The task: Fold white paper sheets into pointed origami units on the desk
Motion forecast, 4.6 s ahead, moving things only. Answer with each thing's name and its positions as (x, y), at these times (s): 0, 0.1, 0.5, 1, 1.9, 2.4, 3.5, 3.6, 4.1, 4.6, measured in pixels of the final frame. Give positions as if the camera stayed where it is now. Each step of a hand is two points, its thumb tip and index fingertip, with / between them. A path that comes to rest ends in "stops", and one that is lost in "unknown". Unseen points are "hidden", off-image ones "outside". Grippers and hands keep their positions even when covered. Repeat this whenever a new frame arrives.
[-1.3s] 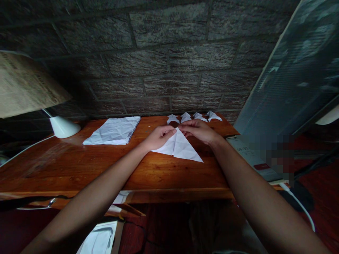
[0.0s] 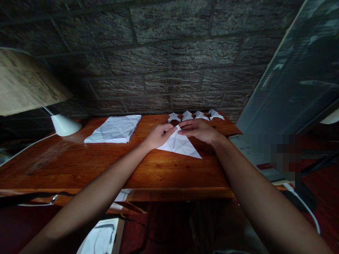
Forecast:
left hand: (178, 128)/(175, 136) (178, 128)/(175, 135) (177, 128)/(175, 135) (178, 128)/(176, 135) (180, 140)/(177, 135) stops
right hand: (179, 134)/(176, 127) (178, 134)/(177, 127) (178, 134)/(177, 128) (177, 135)/(178, 127) (177, 130)/(178, 126) (179, 128)/(176, 127) (178, 126)/(177, 129) stops

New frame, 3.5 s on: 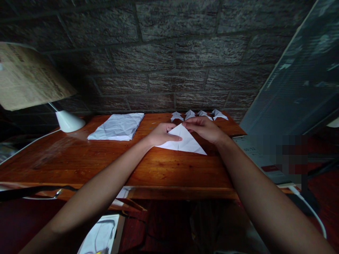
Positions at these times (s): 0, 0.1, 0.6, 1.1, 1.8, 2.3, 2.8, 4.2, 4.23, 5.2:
white folded paper triangle: (182, 141) (181, 141) (181, 140) (181, 139) (181, 138) (181, 136) (177, 131) (180, 133) (179, 133) (178, 138)
left hand: (183, 141)/(180, 135) (183, 141)/(180, 135) (184, 140)/(181, 135) (184, 139)/(180, 134) (184, 137)/(181, 133) (183, 136)/(181, 134) (181, 131)/(180, 128) (181, 134)/(175, 138) (181, 134)/(175, 138) (181, 128)/(180, 130)
right hand: (182, 125)/(181, 128) (182, 125)/(181, 129) (181, 123)/(181, 128) (181, 122)/(182, 128) (182, 123)/(183, 129) (182, 122)/(183, 128) (180, 136)/(181, 136) (181, 140)/(180, 136) (180, 140)/(180, 136) (178, 146)/(177, 141)

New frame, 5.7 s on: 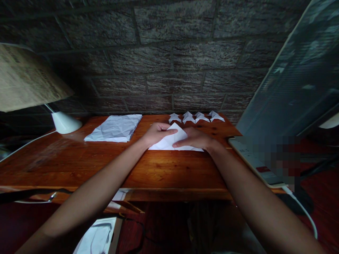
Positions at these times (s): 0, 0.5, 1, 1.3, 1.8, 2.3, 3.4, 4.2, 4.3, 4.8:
white folded paper triangle: (175, 140) (173, 136) (172, 136) (172, 136) (172, 137) (173, 141) (182, 136) (181, 132) (178, 135) (180, 140)
left hand: (179, 132)/(177, 133) (175, 126)/(174, 127) (177, 128)/(175, 129) (178, 131)/(176, 129) (177, 128)/(175, 131) (181, 131)/(177, 135) (179, 135)/(171, 140) (183, 128)/(173, 133) (183, 128)/(173, 132) (182, 132)/(174, 135)
right hand: (174, 146)/(174, 142) (178, 129)/(178, 137) (177, 130)/(178, 138) (177, 131)/(178, 137) (175, 138)/(176, 139) (171, 145)/(174, 143) (176, 142)/(178, 138) (176, 137)/(178, 133) (175, 138)/(177, 134) (180, 121)/(179, 124)

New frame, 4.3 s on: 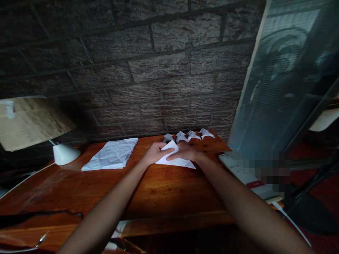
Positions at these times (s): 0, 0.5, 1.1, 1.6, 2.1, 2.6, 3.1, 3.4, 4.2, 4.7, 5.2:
white folded paper triangle: (172, 156) (174, 161) (174, 162) (175, 163) (179, 156) (178, 155) (176, 155) (175, 154) (174, 153) (173, 153) (170, 150)
left hand: (175, 149)/(167, 153) (175, 154)/(169, 157) (176, 155)/(170, 158) (177, 156)/(169, 160) (176, 159)/(172, 160) (175, 150)/(169, 159) (175, 150)/(171, 158) (178, 154)/(176, 156) (175, 155)/(174, 156) (176, 155)/(174, 155) (172, 152)/(172, 152)
right hand: (169, 160)/(172, 155) (172, 144)/(172, 146) (174, 147)/(173, 146) (173, 149)/(173, 149) (177, 141)/(176, 141) (176, 144)/(175, 143) (173, 143)/(172, 143) (172, 143)/(173, 143) (172, 151)/(177, 152) (171, 151)/(176, 152) (173, 149)/(177, 150)

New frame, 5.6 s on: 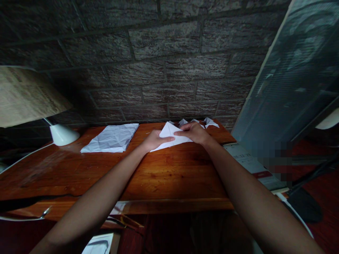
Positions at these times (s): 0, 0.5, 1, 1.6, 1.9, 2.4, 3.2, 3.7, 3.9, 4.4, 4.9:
white folded paper triangle: (171, 137) (166, 130) (166, 129) (166, 132) (165, 132) (166, 132) (167, 133) (165, 131) (164, 131) (170, 132) (162, 128)
left hand: (174, 139)/(173, 136) (171, 130)/(171, 127) (170, 128)/(169, 127) (166, 123)/(167, 127) (167, 123)/(167, 127) (170, 126)/(168, 128) (173, 130)/(171, 126) (171, 128)/(169, 123) (170, 128)/(168, 124) (175, 130)/(174, 127) (166, 125)/(165, 123)
right hand: (174, 134)/(179, 136) (182, 115)/(179, 118) (167, 134)/(170, 135) (166, 136)/(170, 136) (166, 135)/(169, 135) (166, 134)/(169, 134) (173, 123)/(176, 129) (178, 118)/(179, 123) (179, 119)/(182, 121) (174, 121)/(176, 122) (190, 112)/(190, 112)

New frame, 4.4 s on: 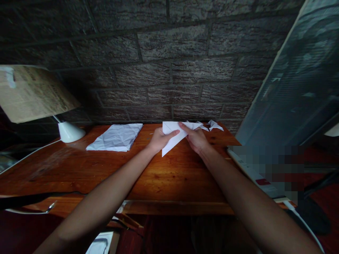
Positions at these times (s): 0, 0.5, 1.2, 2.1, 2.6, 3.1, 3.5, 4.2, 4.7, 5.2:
white folded paper triangle: (174, 134) (167, 129) (175, 133) (174, 131) (173, 132) (173, 129) (171, 131) stops
left hand: (180, 132)/(179, 129) (171, 126)/(170, 124) (180, 130)/(178, 129) (180, 128)/(178, 125) (177, 129)/(176, 126) (178, 126)/(177, 123) (176, 127)/(175, 125) (180, 127)/(178, 125) (178, 127)/(177, 125) (177, 128)/(177, 125)
right hand: (179, 123)/(181, 124) (195, 114)/(195, 115) (183, 120)/(182, 121) (190, 115)/(188, 118) (180, 128)/(181, 127) (187, 118)/(186, 118) (186, 120)/(187, 118) (192, 114)/(192, 112) (194, 113)/(190, 113) (179, 126)/(182, 129)

